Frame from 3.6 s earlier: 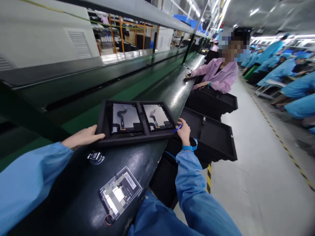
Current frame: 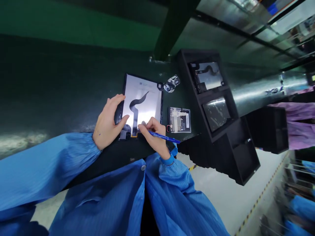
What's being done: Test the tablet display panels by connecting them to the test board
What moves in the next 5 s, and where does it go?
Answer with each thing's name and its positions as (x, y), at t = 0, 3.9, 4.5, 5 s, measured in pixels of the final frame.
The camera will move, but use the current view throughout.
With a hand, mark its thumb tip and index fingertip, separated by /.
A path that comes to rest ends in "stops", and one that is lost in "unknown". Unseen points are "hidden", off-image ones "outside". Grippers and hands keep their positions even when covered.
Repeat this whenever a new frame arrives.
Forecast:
blue pen: (162, 136) (181, 131) stops
left hand: (128, 115)/(126, 97) (163, 123)/(161, 120) (162, 120)/(163, 119) (166, 120)/(166, 120)
right hand: (139, 124)/(148, 131) (178, 124)/(179, 118) stops

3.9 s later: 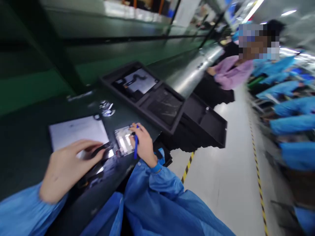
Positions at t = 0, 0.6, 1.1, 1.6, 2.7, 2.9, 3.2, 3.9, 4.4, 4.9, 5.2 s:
blue pen: (136, 142) (135, 141) (136, 141) (135, 142) (136, 141) (131, 138) (130, 138) (134, 140) (116, 157) (137, 140) (113, 149)
tablet display panel with flex cable: (81, 147) (81, 147) (81, 147) (81, 147) (81, 147) (81, 147) (81, 147) (81, 147) (81, 151) (113, 134) (68, 151)
left hand: (101, 152)/(101, 149) (108, 145)/(111, 143) (110, 143)/(113, 143) (109, 143)/(112, 144) (111, 144)/(113, 144) (112, 145)/(114, 144) (112, 145)/(114, 144) (105, 146)/(102, 131) (19, 177)/(38, 166) (55, 159)/(66, 178) (18, 161)/(51, 152)
right hand: (130, 137)/(128, 131) (129, 135)/(127, 130) (129, 136)/(127, 131) (129, 136)/(127, 131) (129, 136)/(127, 130) (123, 135)/(127, 124) (119, 137)/(128, 121) (123, 136)/(127, 122) (103, 167)/(98, 146) (115, 134)/(117, 112) (91, 143)/(90, 122)

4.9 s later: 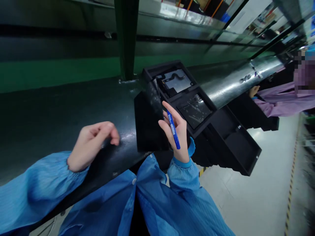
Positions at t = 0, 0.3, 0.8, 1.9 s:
blue pen: (173, 130) (150, 130) (164, 128) (141, 137)
tablet display panel with flex cable: (150, 119) (113, 121) (107, 127) (117, 121)
left hand: (116, 121)/(117, 138) (90, 115)/(104, 117) (88, 115)/(100, 119) (90, 122)/(106, 121)
right hand: (159, 118)/(163, 101) (138, 119)/(140, 104) (161, 121)/(159, 122) (130, 130)/(148, 109)

